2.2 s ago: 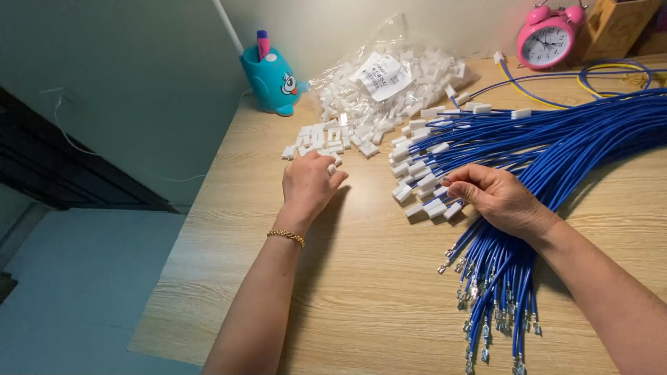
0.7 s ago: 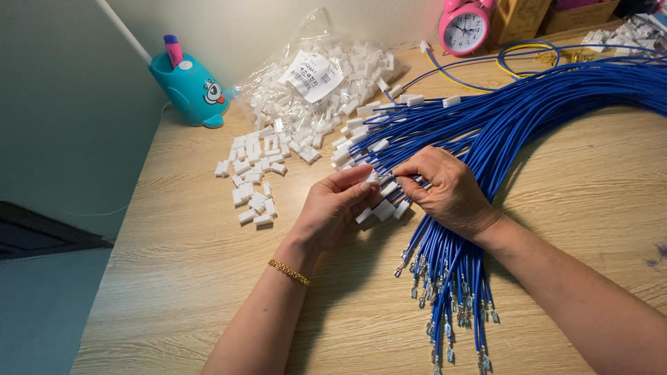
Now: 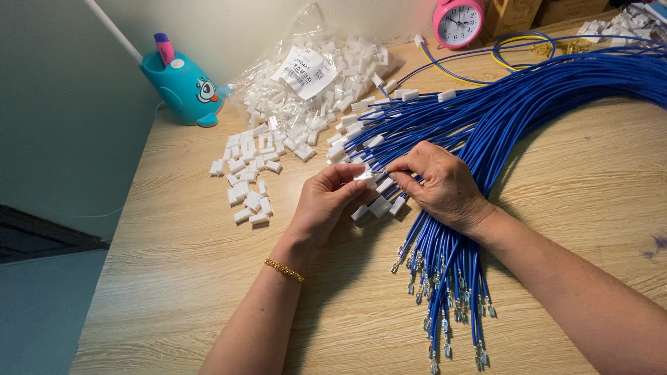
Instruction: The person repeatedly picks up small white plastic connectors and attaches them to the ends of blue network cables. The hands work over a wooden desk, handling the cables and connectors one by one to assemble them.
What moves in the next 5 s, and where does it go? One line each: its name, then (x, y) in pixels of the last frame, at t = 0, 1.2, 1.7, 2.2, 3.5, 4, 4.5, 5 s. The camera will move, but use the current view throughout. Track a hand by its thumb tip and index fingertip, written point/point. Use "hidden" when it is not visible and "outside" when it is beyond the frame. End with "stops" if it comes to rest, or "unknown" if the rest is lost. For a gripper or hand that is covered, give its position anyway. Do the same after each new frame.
white plastic connector: (365, 175) (367, 178) (366, 178) (366, 176) (375, 185) (361, 175) (348, 170) hidden
blue cable with metal terminal: (388, 172) (391, 175) (390, 176) (390, 173) (390, 181) (390, 168) (375, 162) hidden
left hand: (368, 183)/(365, 166) (365, 182)/(368, 168) (363, 179)/(366, 166) (365, 179)/(370, 163) (380, 190)/(381, 175) (367, 179)/(366, 164) (346, 172)/(339, 154) (324, 163)/(323, 166)
right hand: (393, 171)/(391, 169) (392, 176)/(394, 176) (391, 173)/(391, 175) (392, 171)/(395, 172) (386, 177)/(391, 177) (392, 171)/(391, 165) (407, 218)/(410, 213) (404, 232)/(411, 226)

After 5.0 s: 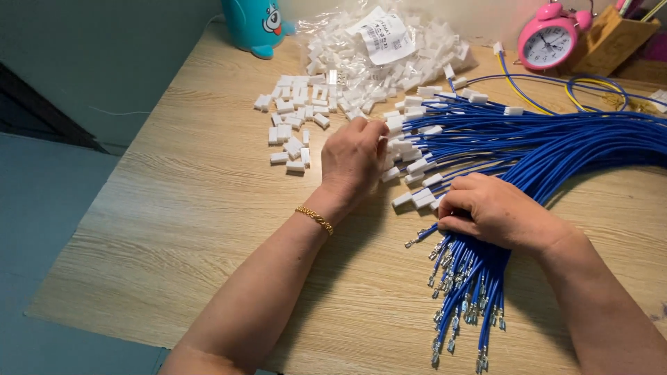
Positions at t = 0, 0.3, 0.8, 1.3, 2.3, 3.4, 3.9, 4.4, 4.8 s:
white plastic connector: hidden hidden hidden (422, 151) (421, 157) (422, 162) (424, 163) (419, 166) (422, 170)
blue cable with metal terminal: hidden (434, 208) (436, 183) (462, 155) (457, 159) (455, 163) (456, 163) (452, 166) (451, 168)
left hand: (384, 135)/(381, 137) (328, 126)/(331, 131) (339, 132)/(344, 131) (419, 153)/(427, 139) (413, 144)/(427, 149) (419, 150)/(429, 155) (421, 151)/(429, 158) (422, 156)/(428, 162) (423, 161)/(429, 168)
right hand: (438, 227)/(445, 224) (436, 211)/(448, 212) (437, 182)/(437, 181) (467, 157)/(463, 154) (459, 163)/(460, 157) (456, 164)/(458, 166) (457, 164)/(456, 164) (454, 168)/(454, 168) (453, 168)/(450, 170)

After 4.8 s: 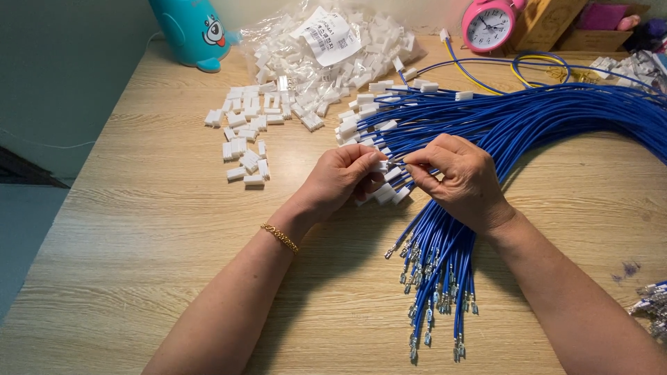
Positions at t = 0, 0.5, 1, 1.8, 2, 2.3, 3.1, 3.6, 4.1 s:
blue cable with metal terminal: hidden hidden hidden (399, 237) (396, 235) (396, 193) (411, 149) stops
left hand: (380, 157)/(387, 162) (385, 158)/(392, 164) (388, 161)/(394, 165) (268, 129)/(263, 130) (263, 135)/(261, 135) (295, 132)/(296, 124) (373, 152)/(384, 141) (368, 145)/(383, 140) (372, 146)/(383, 142)
right hand: (407, 161)/(404, 164) (399, 165)/(398, 168) (396, 167)/(396, 169) (397, 232)/(405, 231) (390, 228)/(407, 229) (400, 199)/(400, 199) (414, 151)/(413, 145) (413, 155)/(412, 151) (412, 157)/(410, 153)

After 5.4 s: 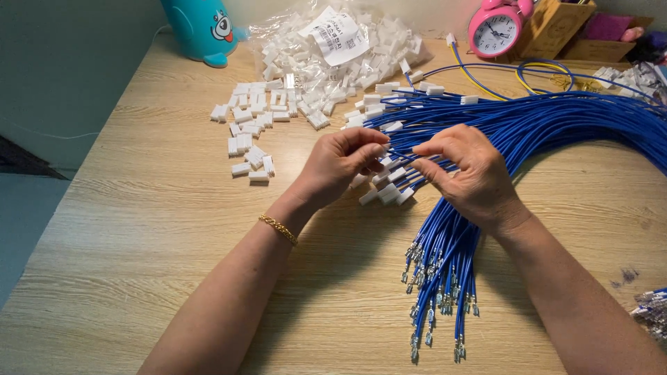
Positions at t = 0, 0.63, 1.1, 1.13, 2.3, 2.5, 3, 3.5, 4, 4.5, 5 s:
white plastic connector: hidden hidden hidden hidden (376, 144) (376, 146) (383, 157) stops
blue cable with metal terminal: hidden hidden (408, 212) (406, 206) (417, 147) (418, 147) (418, 151) (413, 158) stops
left hand: (381, 148)/(388, 139) (272, 179)/(272, 155) (256, 160)/(274, 163) (257, 161)/(273, 162) (377, 149)/(385, 133) (375, 150)/(386, 137) (376, 157)/(390, 148) (375, 159)/(384, 151) stops
right hand: (414, 159)/(417, 148) (429, 241)/(423, 230) (409, 215)/(412, 215) (410, 209)/(411, 210) (423, 146)/(418, 145) (420, 147)/(419, 143) (418, 155)/(417, 150) (415, 161)/(414, 157) (416, 159)/(415, 157) (414, 163)/(411, 161) (416, 157)/(413, 159)

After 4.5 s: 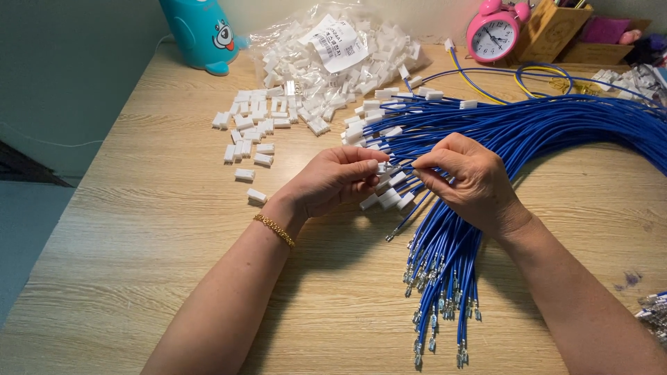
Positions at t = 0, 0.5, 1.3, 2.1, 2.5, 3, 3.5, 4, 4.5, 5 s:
white plastic connector: (382, 167) (382, 166) (399, 176) hidden hidden hidden hidden hidden hidden hidden
white plastic connector: (256, 196) (256, 196) (256, 196) (256, 196) (313, 170) (389, 135) stops
blue cable with metal terminal: (402, 224) (402, 224) (402, 224) (398, 221) (391, 187) (442, 129) (419, 143) (423, 139) stops
left hand: (375, 165)/(384, 159) (377, 165)/(386, 161) (399, 174)/(403, 167) (267, 184)/(271, 158) (271, 189)/(270, 189) (385, 135)/(390, 118) (376, 133)/(379, 131) (383, 131)/(384, 137) (383, 129)/(383, 140) (377, 124)/(379, 139)
right hand: (414, 168)/(411, 166) (417, 163)/(413, 164) (407, 171)/(408, 172) (401, 224)/(398, 220) (402, 192)/(400, 190) (438, 136)/(434, 133) (416, 154)/(418, 149) (421, 152)/(421, 144) stops

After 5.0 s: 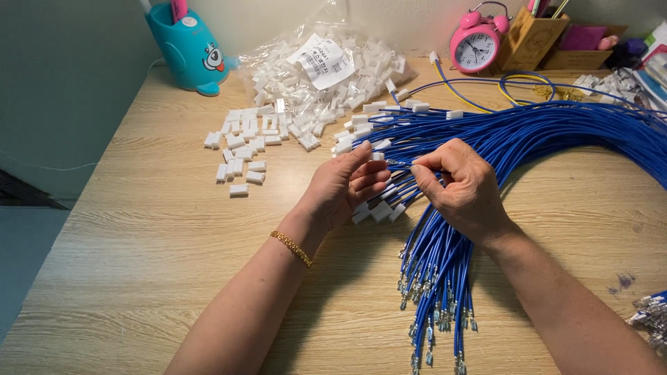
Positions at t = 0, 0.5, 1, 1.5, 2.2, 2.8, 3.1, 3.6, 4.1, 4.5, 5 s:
white plastic connector: (377, 157) (380, 158) (382, 161) (384, 166) (396, 177) hidden hidden hidden hidden hidden hidden
blue cable with metal terminal: (413, 164) (413, 163) (412, 165) (409, 169) (405, 176) hidden hidden hidden hidden hidden hidden
blue cable with metal terminal: hidden hidden hidden hidden hidden hidden hidden (370, 235) (376, 195) (397, 151) (393, 154)
left hand: (368, 142)/(371, 157) (371, 143)/(373, 158) (374, 150)/(375, 154) (379, 156)/(378, 157) (397, 165)/(394, 168) (280, 159)/(278, 143) (254, 183)/(253, 175) (268, 162)/(268, 170) (324, 149)/(325, 141) (375, 160)/(378, 145) (370, 165)/(375, 148)
right hand: (414, 166)/(414, 166) (414, 167)/(415, 163) (413, 167)/(415, 164) (411, 168)/(412, 172) (406, 176)/(409, 176) (404, 259)/(399, 253) (401, 258)/(401, 254) (368, 231)/(376, 227) (377, 198)/(376, 195) (395, 149)/(392, 145) (397, 152)/(391, 149)

